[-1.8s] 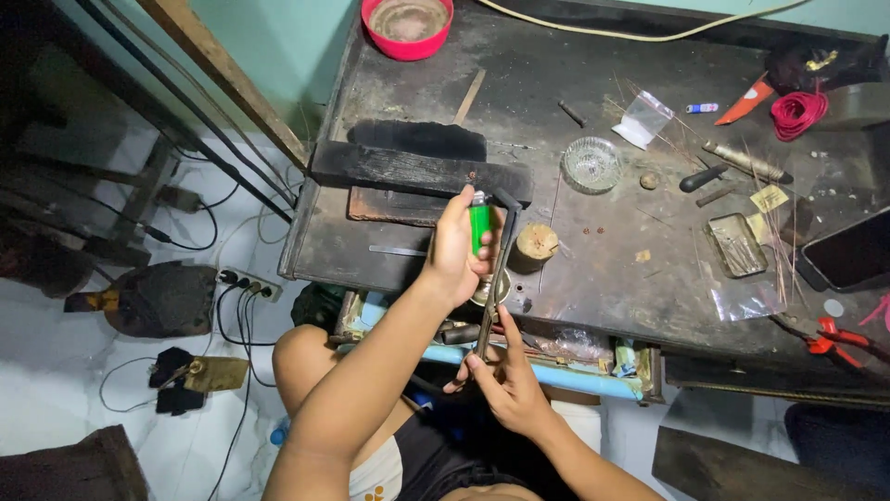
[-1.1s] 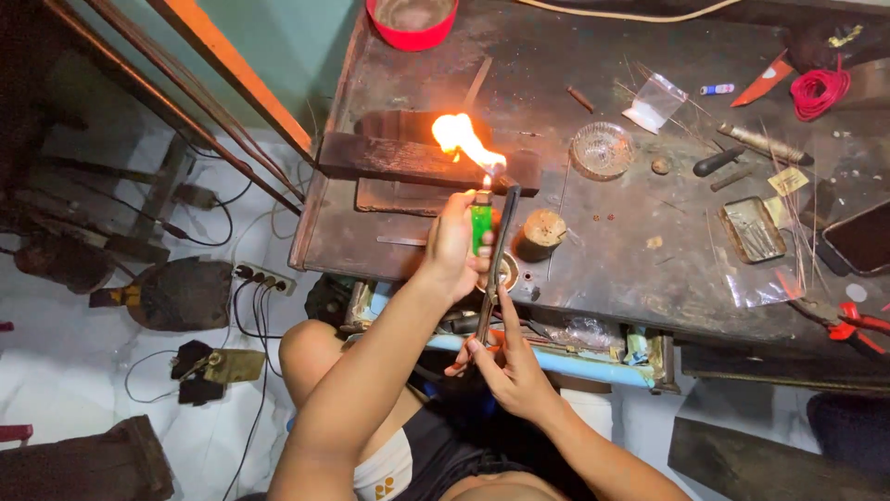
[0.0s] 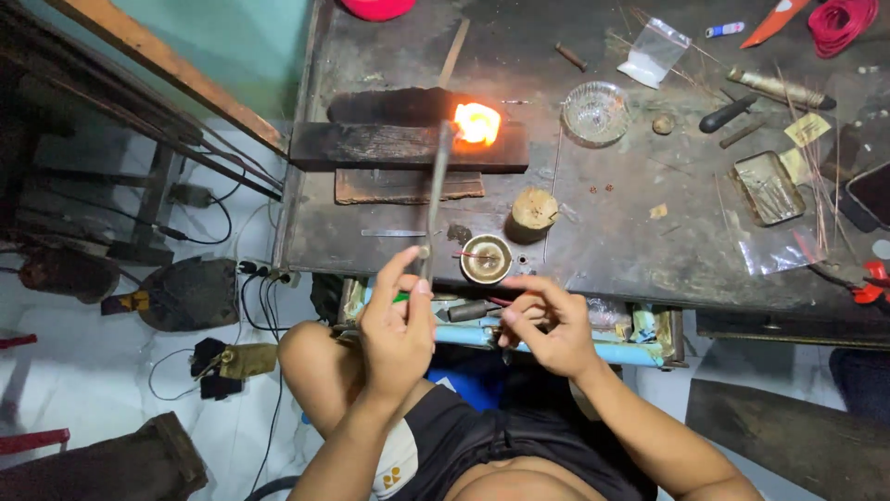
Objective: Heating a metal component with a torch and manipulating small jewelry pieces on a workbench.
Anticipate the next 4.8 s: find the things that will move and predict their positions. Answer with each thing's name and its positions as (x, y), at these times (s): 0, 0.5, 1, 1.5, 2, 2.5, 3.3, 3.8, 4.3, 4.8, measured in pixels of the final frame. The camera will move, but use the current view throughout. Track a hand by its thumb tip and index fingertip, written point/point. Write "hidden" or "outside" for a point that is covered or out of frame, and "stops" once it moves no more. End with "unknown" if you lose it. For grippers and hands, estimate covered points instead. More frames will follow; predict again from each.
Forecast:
left hand: (418, 286)/(416, 253) (410, 283)/(403, 245) (420, 297)/(414, 257) (431, 288)/(429, 252) (409, 289)/(401, 255) (406, 284)/(401, 247) (405, 278)/(401, 245) (418, 289)/(421, 246) (425, 281)/(427, 244) (427, 271)/(429, 236)
right hand: (506, 313)/(503, 283) (431, 407)/(427, 378) (421, 403)/(410, 390) (431, 413)/(416, 383) (479, 308)/(474, 298) (537, 209)/(554, 168) (549, 201)/(572, 169) (547, 200)/(575, 168) (544, 202)/(574, 170) (550, 207)/(572, 172)

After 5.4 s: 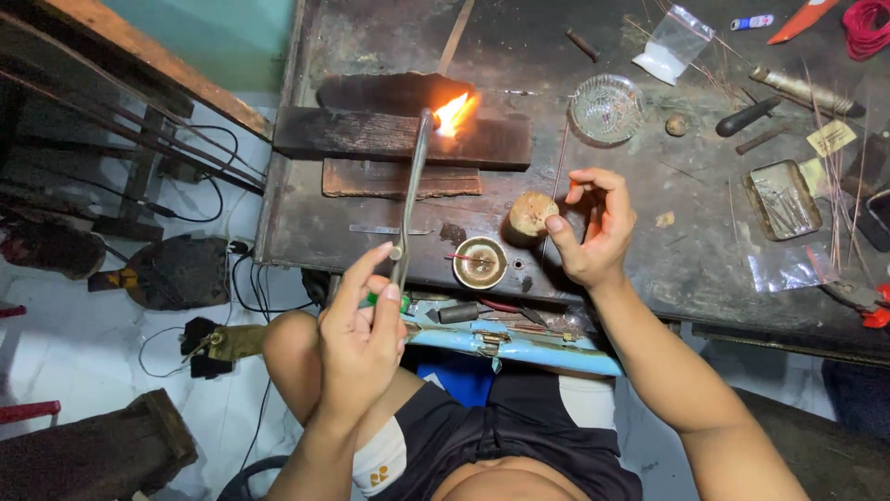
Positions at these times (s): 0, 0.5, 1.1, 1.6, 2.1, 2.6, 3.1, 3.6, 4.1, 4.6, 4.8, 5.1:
metal gas torch: (406, 223) (408, 220) (415, 238) (418, 238) (437, 229) (434, 240) (437, 241) (435, 238) (429, 231) (424, 231) (410, 223) (427, 239)
left hand: (391, 290)/(390, 252) (394, 290)/(390, 248) (407, 307)/(399, 264) (404, 303)/(400, 265) (422, 299)/(421, 259) (421, 309)/(421, 267) (423, 310)/(420, 270) (421, 307)/(419, 268) (416, 302)/(413, 264) (413, 302)/(408, 262) (400, 294)/(397, 255) (416, 306)/(413, 267)
right hand: (553, 216)/(576, 178) (556, 217)/(574, 179) (559, 218)/(572, 179) (562, 217)/(572, 178) (461, 407)/(452, 360) (439, 453)/(402, 372) (447, 451)/(394, 386) (443, 443)/(399, 388) (441, 441)/(391, 376) (445, 440)/(394, 376) (445, 445)/(391, 369) (449, 449)/(391, 376)

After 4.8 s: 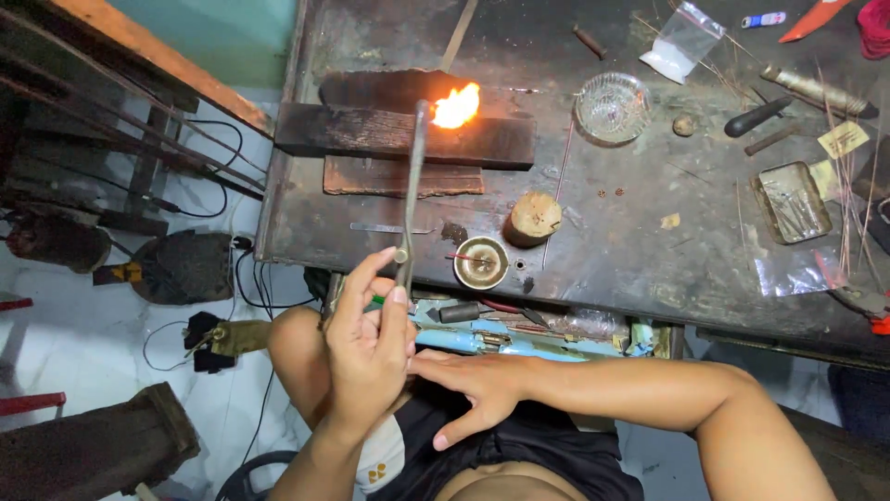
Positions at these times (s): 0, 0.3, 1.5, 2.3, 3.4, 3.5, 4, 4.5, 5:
metal gas torch: (409, 223) (427, 238) (422, 217) (419, 214) (415, 241) (421, 244) (412, 218) (431, 237) (398, 222)
left hand: (398, 294)/(395, 255) (414, 306)/(412, 267) (402, 285)/(404, 243) (401, 283)/(404, 243) (399, 308)/(398, 269) (405, 311)/(404, 270) (397, 285)/(396, 246) (409, 304)/(412, 261) (378, 289)/(380, 248)
right hand: (441, 447)/(389, 369) (446, 450)/(389, 375) (539, 239)/(570, 212) (547, 238)/(570, 211) (547, 235)/(565, 213) stops

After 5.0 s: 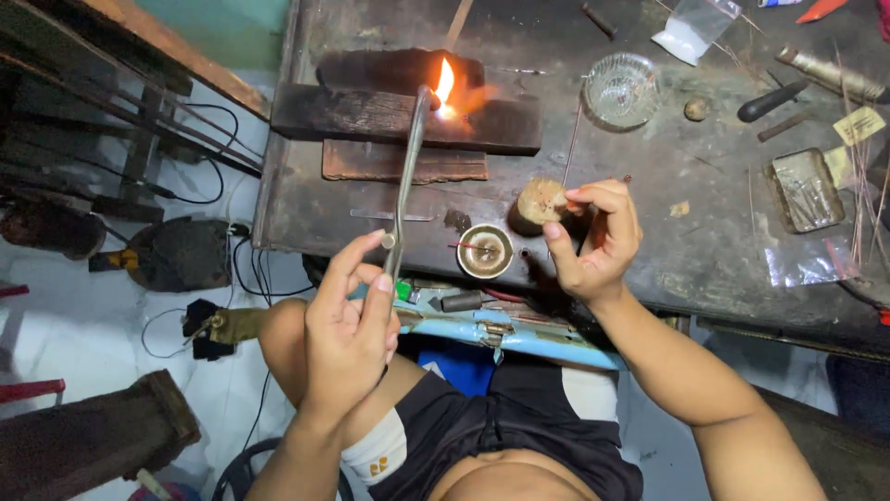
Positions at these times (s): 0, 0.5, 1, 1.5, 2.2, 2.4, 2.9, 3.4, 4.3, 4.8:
metal gas torch: (400, 209) (425, 206) (424, 219) (427, 215) (421, 213) (407, 216) (398, 199) (418, 216) (410, 216) (398, 220)
left hand: (380, 278)/(382, 236) (403, 273)/(405, 231) (403, 289)/(402, 245) (405, 283)/(407, 242) (399, 285)/(400, 240) (389, 288)/(389, 243) (383, 269)/(378, 226) (397, 286)/(397, 241) (393, 284)/(393, 239) (381, 296)/(376, 249)

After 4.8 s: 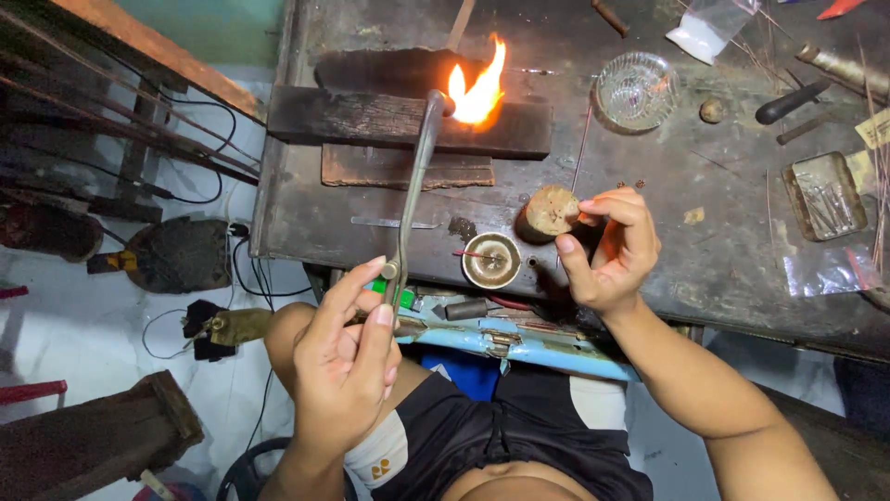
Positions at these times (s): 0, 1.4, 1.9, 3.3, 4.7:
metal gas torch: (403, 232) (415, 225) (414, 222) (420, 210) hidden
left hand: (385, 313)/(379, 263) (395, 296)/(392, 250) (392, 295)/(393, 244) (394, 275)/(400, 228) (275, 133)/(269, 131)
right hand: (565, 238)/(587, 211) (566, 238)/(585, 211) (566, 238)/(586, 211) (571, 211)/(584, 209) (532, 226)/(553, 180)

